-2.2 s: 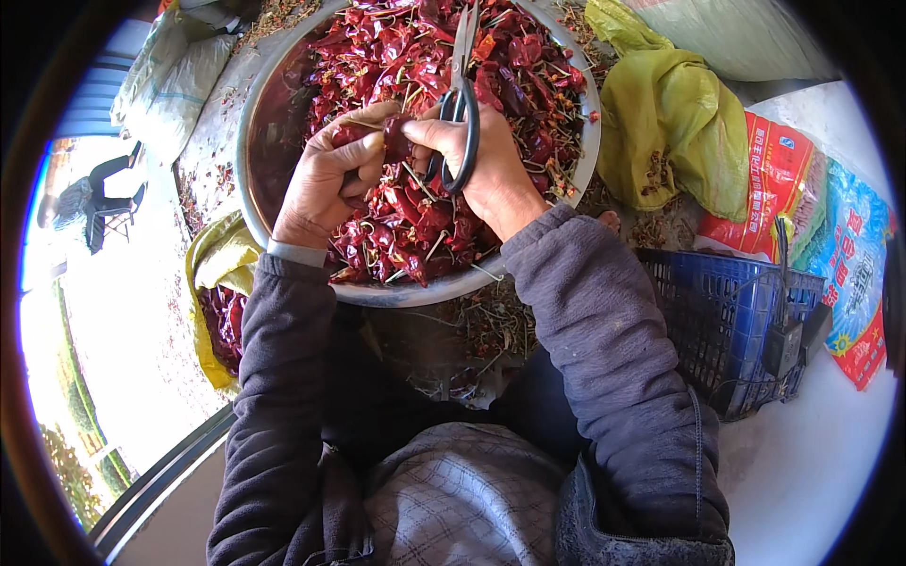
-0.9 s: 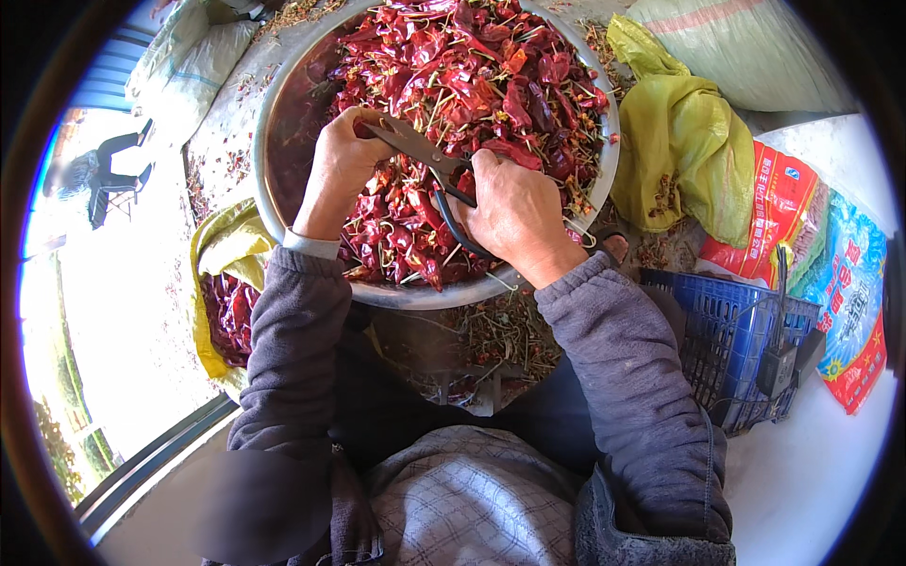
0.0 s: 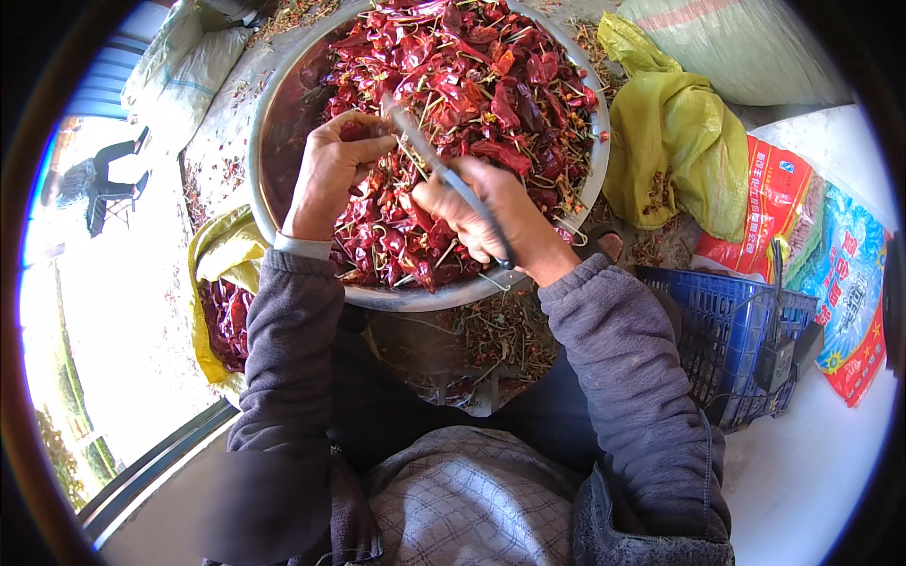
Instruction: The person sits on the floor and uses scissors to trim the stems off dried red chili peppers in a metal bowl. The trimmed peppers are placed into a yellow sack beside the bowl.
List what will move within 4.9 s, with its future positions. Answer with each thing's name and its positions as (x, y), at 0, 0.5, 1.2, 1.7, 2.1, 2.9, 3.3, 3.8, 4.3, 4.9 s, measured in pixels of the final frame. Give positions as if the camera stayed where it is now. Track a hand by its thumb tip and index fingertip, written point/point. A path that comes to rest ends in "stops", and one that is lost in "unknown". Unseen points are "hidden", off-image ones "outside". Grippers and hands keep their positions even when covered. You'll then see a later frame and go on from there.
black-handled metal scissors: (440, 170) (476, 129) (433, 175) (437, 170) (438, 180) (439, 194) (441, 182) (490, 177) (521, 184) (483, 137)
dark red dried chili pepper: (365, 133) (369, 131) (374, 141) (369, 145) (374, 148) (377, 148) (390, 153) hidden hidden hidden
red dried chili pepper: hidden hidden hidden hidden hidden hidden hidden hidden (352, 58) (351, 152)
left hand: (392, 141)/(389, 126) (387, 141)/(383, 121) (389, 142)/(396, 129) (386, 143)/(394, 137) (384, 149)/(394, 143) (400, 147)/(407, 150) (415, 161)/(421, 157) (343, 91)/(335, 94) (361, 66)/(348, 54) (344, 154)/(328, 156)
right hand: (422, 189)/(435, 201) (435, 149)/(481, 156) (415, 205)/(461, 176) (424, 207)/(466, 173) (418, 219)/(463, 185) (415, 209)/(459, 210) (415, 206)/(462, 205) (460, 174)/(475, 204) (494, 187)/(497, 208) (452, 130)/(472, 179)

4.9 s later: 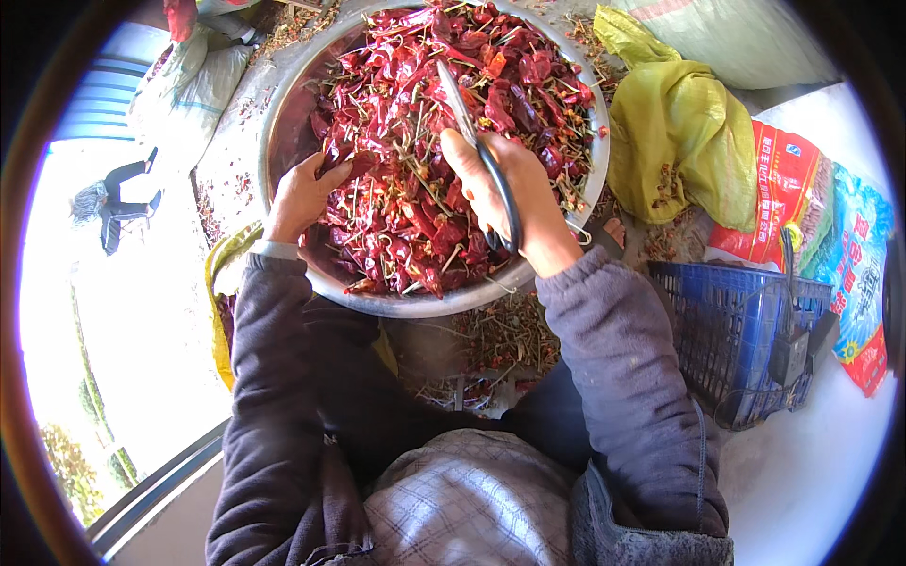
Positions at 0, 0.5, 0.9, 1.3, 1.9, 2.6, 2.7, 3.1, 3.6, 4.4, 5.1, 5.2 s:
black-handled metal scissors: (474, 143) (443, 175) (441, 184) (435, 193) (580, 107) (555, 120) (549, 115) (452, 152) (430, 176) (445, 162) (437, 178) (438, 178)
red dried chili pepper: (354, 164) (365, 153) (386, 167) (381, 158) (301, 146) hidden hidden hidden hidden hidden hidden hidden
small orange-red dried chili pepper: hidden hidden hidden hidden hidden (322, 146) (318, 142) (331, 139) (374, 143) (382, 152) (376, 164) (377, 164)
left hand: (347, 168)/(332, 170) (383, 155)/(367, 146) (406, 175)/(382, 161) (400, 165)/(392, 152) (333, 133)/(321, 148) (325, 151)/(320, 143) (318, 143)/(316, 133) (323, 147)/(325, 130) (358, 145)/(367, 126) (370, 152)/(376, 133) (375, 153)/(382, 138) (379, 155)/(386, 139)
right hand: (441, 140)/(468, 185) (408, 210)/(466, 183) (423, 203)/(462, 185) (409, 213)/(452, 196) (619, 83)/(559, 86) (574, 102)/(521, 115) (562, 98)/(512, 114) (412, 180)/(459, 171) (406, 206)/(453, 178) (449, 148)/(432, 195) (412, 229)/(461, 177) (416, 226)/(463, 179)

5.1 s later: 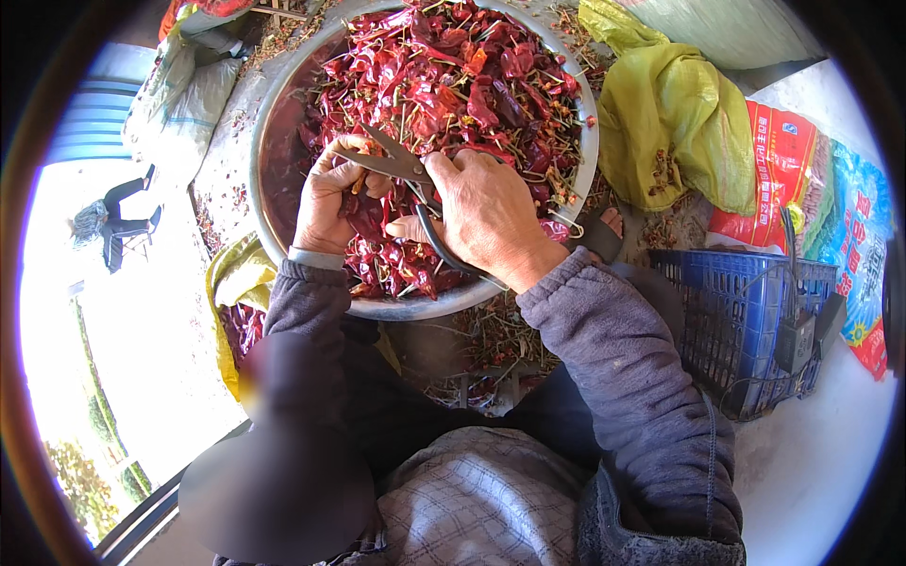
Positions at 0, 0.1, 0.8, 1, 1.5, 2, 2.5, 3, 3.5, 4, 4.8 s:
black-handled metal scissors: (420, 180) (422, 180) (434, 179) (437, 165) (475, 152) (490, 130) (478, 128) (510, 124) (450, 126) (420, 166) (412, 198)
small orange-red dried chili pepper: (360, 170) (361, 170) (385, 163) (314, 180) hidden hidden hidden hidden hidden hidden hidden
red dried chili pepper: hidden hidden hidden hidden hidden hidden hidden (328, 147) (287, 185) (330, 153) (363, 164)
left hand: (358, 159)/(365, 144) (363, 161)/(368, 145) (387, 152)/(390, 147) (316, 176)/(318, 168) (285, 325)/(269, 311) (257, 300)/(247, 292) (249, 243)/(243, 232) (331, 142)/(331, 143) (292, 195)/(287, 177) (339, 155)/(344, 152) (392, 169)/(393, 154)
right hand: (398, 232)/(445, 177) (403, 229)/(447, 178) (414, 209)/(461, 196) (408, 196)/(460, 194) (452, 137)/(470, 166) (483, 105)/(480, 137) (463, 109)/(464, 141) (516, 98)/(475, 127) (418, 117)/(422, 139) (386, 197)/(441, 171) (387, 225)/(429, 206)

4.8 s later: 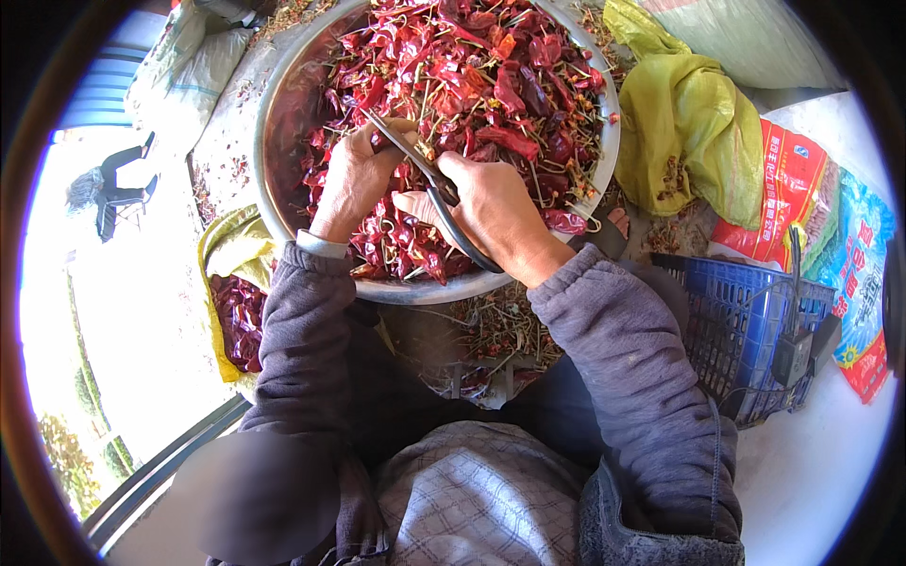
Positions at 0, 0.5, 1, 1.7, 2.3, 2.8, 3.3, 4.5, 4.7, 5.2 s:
black-handled metal scissors: (432, 177) (431, 174) (421, 164) (560, 117) (553, 101) (454, 140) (447, 161) (440, 173) (440, 166) (570, 65)
red dried chili pepper: (379, 137) (370, 129) (370, 112) (336, 112) hidden hidden hidden hidden hidden hidden
broad red dried chili pepper: hidden hidden hidden hidden (362, 109) (354, 122) (354, 120) (383, 133) (383, 129) (317, 127)
left hand: (410, 145)/(412, 130) (400, 139)/(418, 108) (401, 117)/(419, 98) (361, 93)/(379, 97) (368, 114)/(360, 102) (369, 144)/(366, 126) (369, 140)/(363, 113) (398, 143)/(399, 131) (394, 138)/(401, 129) (347, 120)/(343, 129)
right hand: (404, 202)/(448, 187) (416, 189)/(419, 213) (437, 153)/(406, 205) (549, 88)/(518, 105) (536, 80)/(507, 98) (402, 158)/(458, 160) (409, 211)/(472, 174) (410, 193)/(446, 191) (417, 172)/(431, 201) (606, 57)/(515, 61)

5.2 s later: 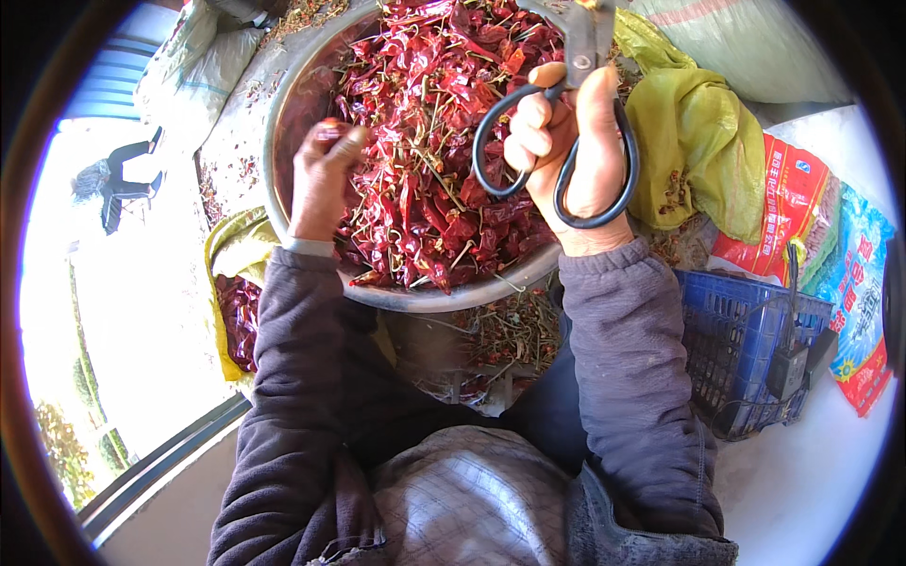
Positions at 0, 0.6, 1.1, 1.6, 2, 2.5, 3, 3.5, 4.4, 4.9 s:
black-handled metal scissors: (578, 88) (544, 111) (492, 124) (447, 166) (444, 163) (440, 169) (439, 181) (440, 179) (430, 178) (432, 171)
long red dried chili pepper: hidden (333, 145) (321, 132) (346, 110) (376, 126) (370, 144) (354, 132) (371, 132) (376, 136) (376, 127)
left hand: (359, 129)/(354, 138) (333, 152)/(327, 142) (316, 148)/(312, 137) (331, 131)/(336, 136) (364, 146)/(366, 134) (388, 148)/(388, 140) (367, 137)/(356, 135) (385, 144)/(373, 146) (391, 142)/(382, 128) (384, 135)/(389, 123)
right hand: (612, 81)/(525, 82) (564, 94)/(502, 109) (464, 116)/(462, 154) (411, 187)/(458, 189) (414, 185)/(461, 173) (417, 198)/(462, 168) (410, 205)/(463, 191) (412, 195)/(464, 194) (404, 198)/(448, 195) (427, 160)/(424, 212)

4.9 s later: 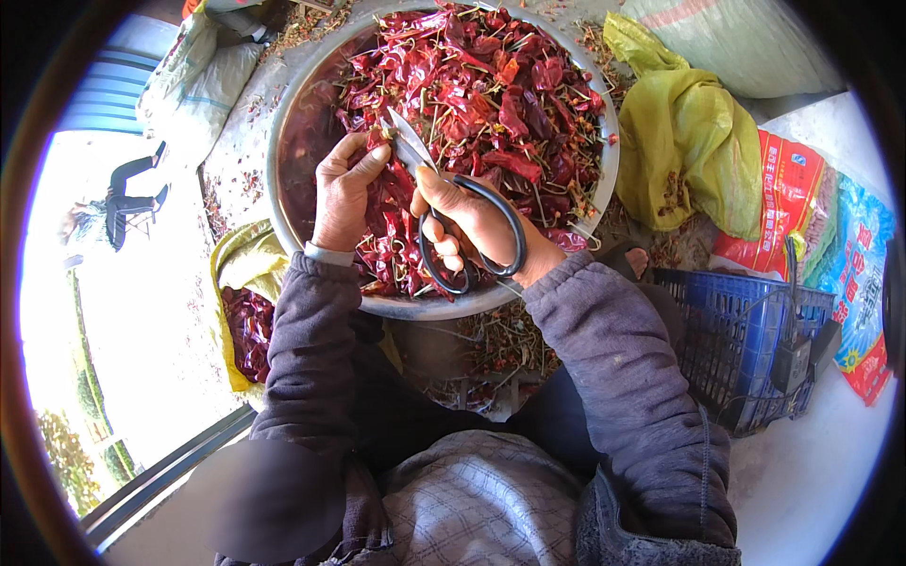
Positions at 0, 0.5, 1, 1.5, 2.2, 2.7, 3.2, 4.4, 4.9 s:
black-handled metal scissors: (432, 181) (523, 104) (535, 114) (537, 99) (567, 120) (535, 124) (452, 181) (441, 197) (442, 199)
long red dried chili pepper: (377, 140) (284, 171) hidden hidden hidden hidden hidden hidden hidden
dark red dried chili pepper: hidden hidden hidden hidden (344, 161) (319, 145) (364, 139) (391, 155) (383, 152)
left hand: (385, 147)/(389, 136) (276, 170)/(287, 162) (263, 240)/(255, 234) (349, 160)/(343, 155) (354, 168)/(348, 158) (326, 153)/(322, 141) (344, 139)/(353, 128) (421, 161)/(412, 152) (413, 158)/(425, 140)
right hand: (426, 171)/(425, 221) (558, 88)/(482, 113) (563, 95)/(504, 116) (573, 84)/(508, 104) (590, 91)/(532, 104) (528, 107)/(496, 137) (431, 211)/(476, 182) (412, 220)/(453, 207) (433, 216)/(432, 231)

